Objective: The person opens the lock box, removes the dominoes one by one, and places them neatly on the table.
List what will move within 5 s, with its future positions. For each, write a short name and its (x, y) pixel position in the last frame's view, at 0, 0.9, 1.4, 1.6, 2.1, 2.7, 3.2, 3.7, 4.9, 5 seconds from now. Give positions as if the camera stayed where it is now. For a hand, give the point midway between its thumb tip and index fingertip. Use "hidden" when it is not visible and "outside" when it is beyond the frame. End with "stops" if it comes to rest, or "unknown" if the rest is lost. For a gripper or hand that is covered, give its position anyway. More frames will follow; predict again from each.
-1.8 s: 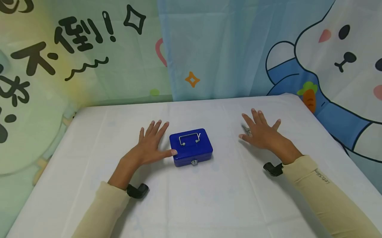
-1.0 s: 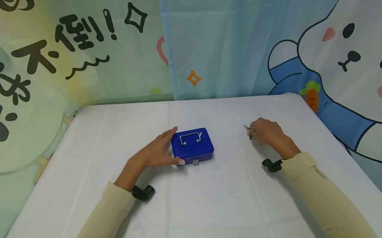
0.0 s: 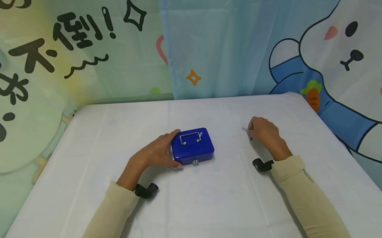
blue metal lock box: (193, 145) (192, 143) (193, 143) (192, 142) (191, 140) (191, 140) (191, 139) stops
small silver keys on a ring: (247, 131) (231, 133) (219, 141) (214, 144) (202, 154) (199, 155) (198, 153) (199, 151) (196, 148) (196, 148)
left hand: (189, 147) (188, 143) (188, 141) (188, 140) (187, 139) stops
right hand: (255, 131) (240, 136) (230, 144) (225, 147) (215, 155) (210, 158) (207, 158) (208, 155) (206, 150) (205, 151)

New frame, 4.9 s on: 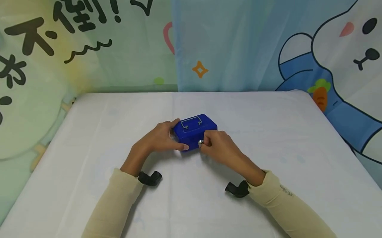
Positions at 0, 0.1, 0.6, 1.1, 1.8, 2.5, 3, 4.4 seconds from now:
blue metal lock box: (195, 131) (195, 131) (195, 132) (195, 133) (195, 133) (195, 139) stops
small silver keys on a ring: (202, 143) (202, 144) (204, 148) (204, 150) (203, 151) (197, 163) stops
right hand: (212, 146) (211, 146) (209, 146) (209, 147) (211, 146) (224, 144) (220, 137) (215, 142)

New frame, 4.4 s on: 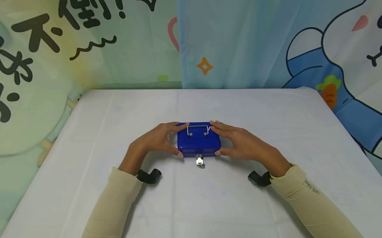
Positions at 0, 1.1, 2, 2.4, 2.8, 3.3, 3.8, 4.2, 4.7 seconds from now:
left hand: (194, 139) (193, 132) (193, 125) (191, 123) (191, 120) stops
right hand: (220, 140) (222, 132) (222, 126) (222, 123) (223, 118) (224, 114) stops

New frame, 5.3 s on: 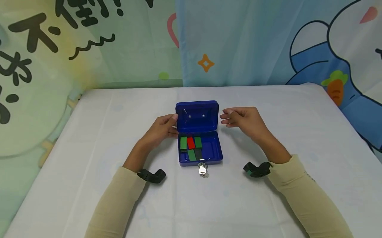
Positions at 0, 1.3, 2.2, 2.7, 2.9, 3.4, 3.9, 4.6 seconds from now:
green domino: (198, 142) (198, 142) (189, 143) (189, 143) (188, 143) (183, 149) (183, 153) (181, 155)
right hand: (231, 112) (206, 132) (204, 135) (206, 136) (205, 135) (199, 140) (196, 145) (193, 148)

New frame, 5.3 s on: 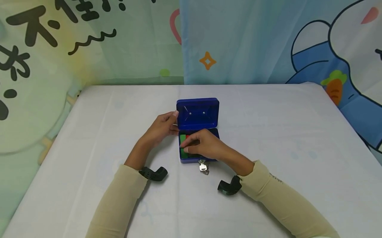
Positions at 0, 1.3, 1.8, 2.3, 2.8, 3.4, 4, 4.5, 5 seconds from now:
green domino: (184, 153) (190, 148) (207, 138) (227, 130) (237, 126) (231, 130) (234, 129) stops
right hand: (191, 148) (197, 140) (213, 130) (233, 124) (242, 121) (238, 123) (239, 123) stops

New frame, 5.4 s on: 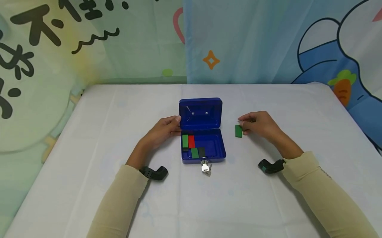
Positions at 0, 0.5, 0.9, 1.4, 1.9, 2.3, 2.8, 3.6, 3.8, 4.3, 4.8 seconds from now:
right hand: (246, 122) (249, 121) (243, 123) (234, 128) (220, 133) (212, 138) (209, 142) (205, 146) (205, 148) (201, 150) (202, 143)

